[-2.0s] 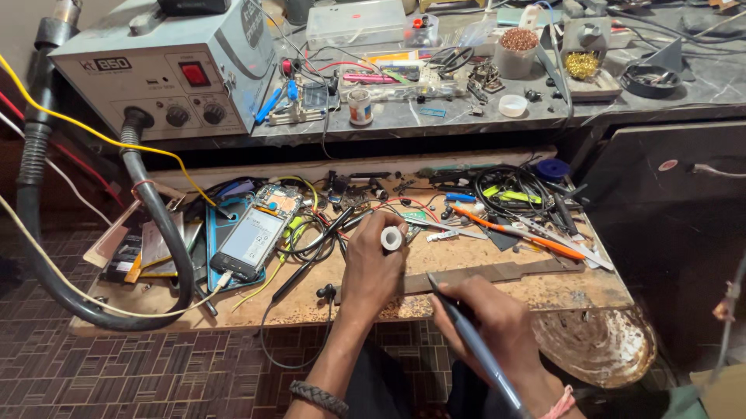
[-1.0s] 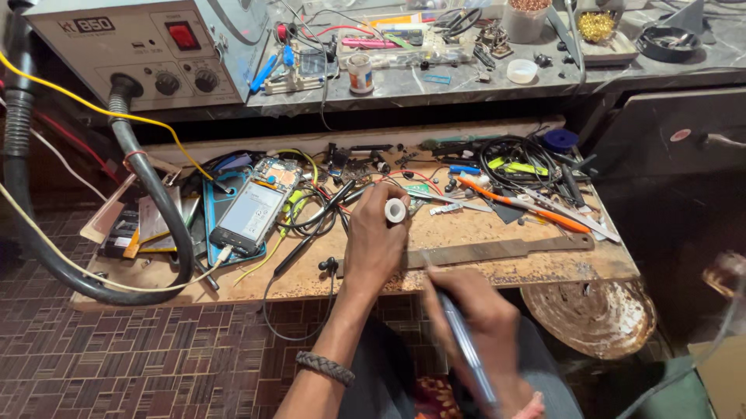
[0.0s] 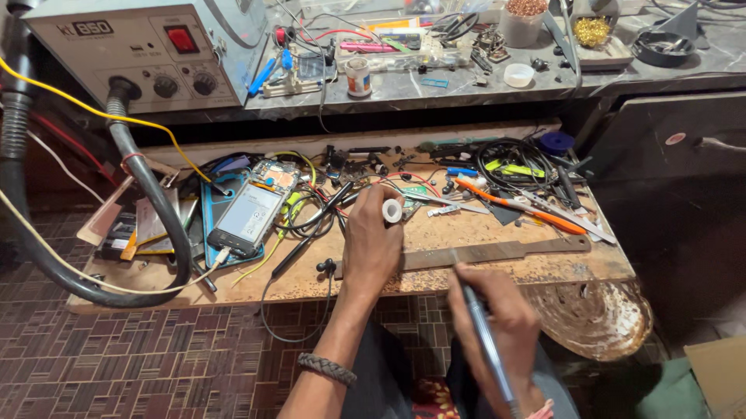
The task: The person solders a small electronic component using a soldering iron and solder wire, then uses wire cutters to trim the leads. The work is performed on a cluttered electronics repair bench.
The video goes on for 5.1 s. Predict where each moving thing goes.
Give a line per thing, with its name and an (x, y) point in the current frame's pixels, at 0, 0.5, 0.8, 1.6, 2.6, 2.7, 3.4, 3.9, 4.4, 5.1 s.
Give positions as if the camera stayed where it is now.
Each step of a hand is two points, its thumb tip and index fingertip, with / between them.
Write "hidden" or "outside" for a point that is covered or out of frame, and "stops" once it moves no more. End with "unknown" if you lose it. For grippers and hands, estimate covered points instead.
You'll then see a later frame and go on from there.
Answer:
blue-handled soldering iron: (484, 333) (468, 348) (532, 313) (504, 319) outside outside outside outside outside outside
right hand: (454, 281)/(462, 268) (436, 294)/(445, 278) (464, 273)/(463, 280) (446, 284)/(449, 261) (716, 1)/outside outside/(691, 4) outside outside outside (634, 19)/(664, 10)

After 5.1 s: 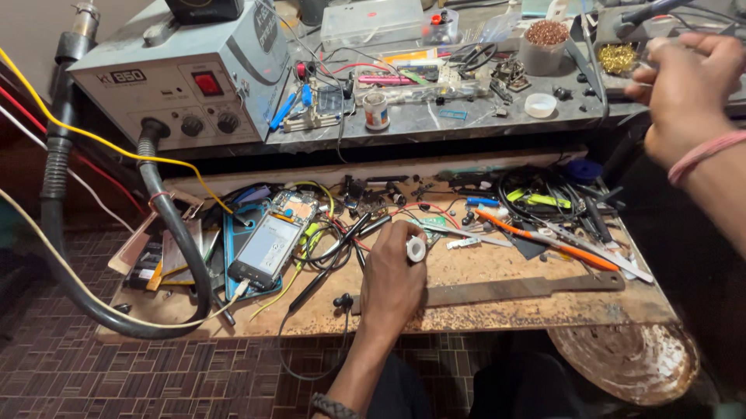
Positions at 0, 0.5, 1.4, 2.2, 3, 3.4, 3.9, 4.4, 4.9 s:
white solder wire spool: (416, 249) (410, 251) (359, 236) (379, 226) (369, 225) stops
orange-handled craft knife: (547, 241) (547, 241) (547, 241) (545, 249) (547, 249) (540, 248) (522, 266) (512, 264) (510, 263)
small black wired component: hidden hidden (429, 247) (429, 247) (450, 251) (460, 253) hidden hidden hidden
left hand: (413, 252)/(416, 240) (416, 250)/(410, 233) (374, 231)/(355, 212) (384, 245)/(367, 215) (446, 264)/(437, 248) (452, 274)/(438, 258) (428, 264)/(429, 246) (449, 264)/(440, 251) (449, 268)/(440, 248)
right hand: (659, 51)/(691, 42) (489, 235)/(493, 212) (515, 210)/(521, 209) (510, 222)/(517, 221) (504, 235)/(507, 226) (501, 230)/(502, 213) (476, 265)/(466, 248) (465, 264)/(467, 241) (463, 268)/(464, 238)

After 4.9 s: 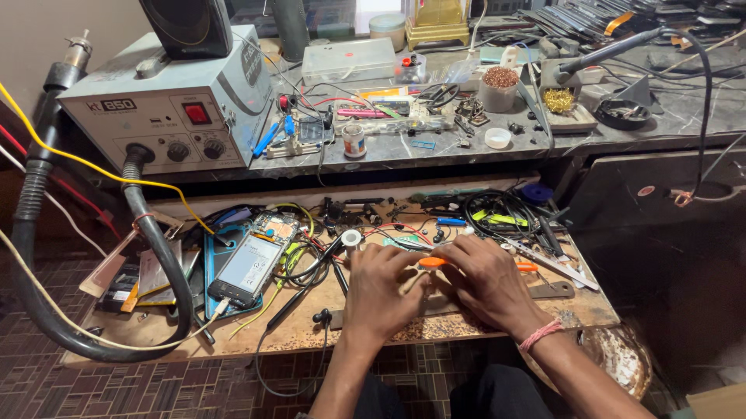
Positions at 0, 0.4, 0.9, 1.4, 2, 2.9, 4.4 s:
left hand: (426, 281)/(418, 262) (428, 279)/(418, 263) (421, 280)/(418, 270) (424, 281)/(412, 277) (423, 276)/(416, 266) (421, 278)/(418, 270) (416, 267)/(415, 262)
right hand: (439, 280)/(439, 252) (443, 275)/(438, 252) (443, 276)/(439, 257) (444, 281)/(440, 256) (452, 272)/(445, 251) (441, 269)/(459, 273) (448, 259)/(461, 266)

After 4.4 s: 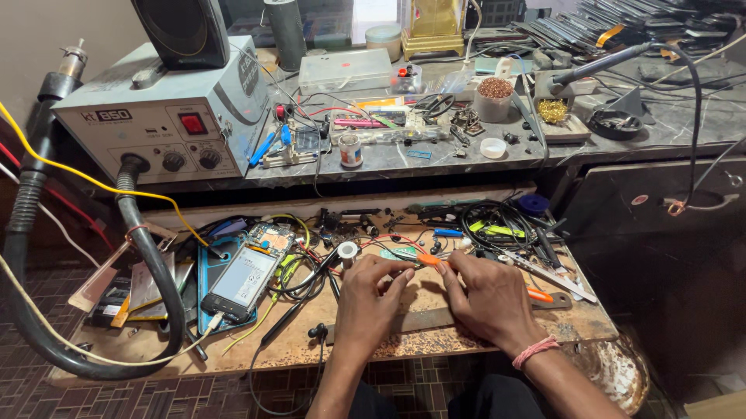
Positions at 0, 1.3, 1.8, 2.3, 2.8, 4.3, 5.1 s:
orange-handled craft knife: (485, 278) (480, 277) (481, 279) (476, 283) (484, 275) (475, 278) (468, 273)
left hand: (411, 276)/(410, 271) (407, 279)/(406, 274) (409, 280)/(408, 274) (410, 278)/(409, 272) (406, 282)/(405, 276) (418, 287)/(411, 271) (405, 272)/(401, 258)
right hand: (442, 268)/(456, 275) (441, 266)/(460, 279) (442, 268)/(461, 284) (434, 276)/(452, 287) (444, 262)/(462, 279) (442, 285)/(442, 265) (440, 270)/(450, 272)

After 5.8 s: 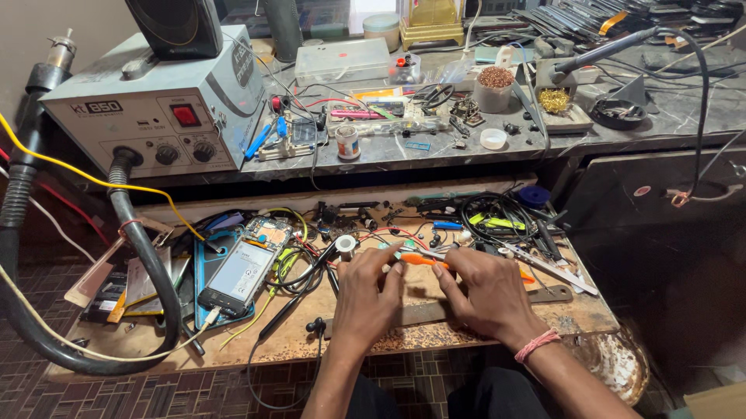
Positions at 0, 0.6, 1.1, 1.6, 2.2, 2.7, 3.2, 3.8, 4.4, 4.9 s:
small black wired component: (399, 258) (408, 268) (407, 256) (402, 266) (402, 263) (402, 270) (408, 263) (408, 271) (399, 269) (396, 266)
left hand: (400, 267)/(400, 251) (405, 276)/(405, 267) (402, 273)/(401, 263) (399, 275)/(402, 269) (399, 275)/(398, 264) (402, 277)/(402, 272) (397, 275)/(401, 271) (403, 281)/(409, 271) (398, 273)/(397, 260) (390, 270)/(395, 263)

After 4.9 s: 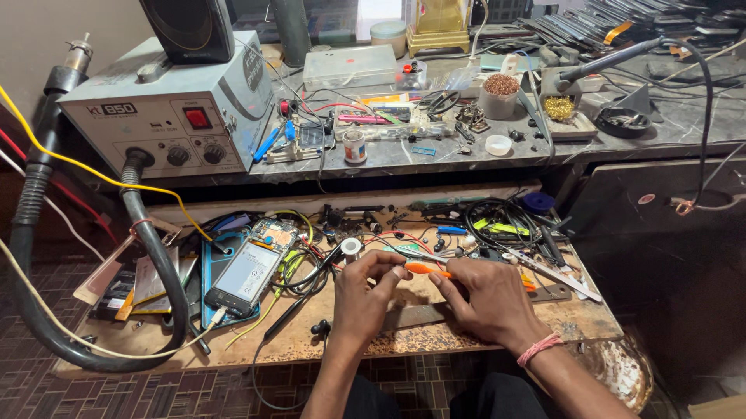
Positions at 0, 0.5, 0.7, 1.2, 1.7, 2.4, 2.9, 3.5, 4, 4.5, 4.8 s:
left hand: (397, 271)/(402, 264) (401, 274)/(409, 269) (401, 272)/(409, 269) (392, 266)/(398, 261) (397, 271)/(404, 267) (392, 267)/(398, 261) (398, 273)/(407, 268) (394, 270)/(400, 265) (399, 273)/(402, 270) (411, 270)/(415, 255) (422, 286)/(412, 252)

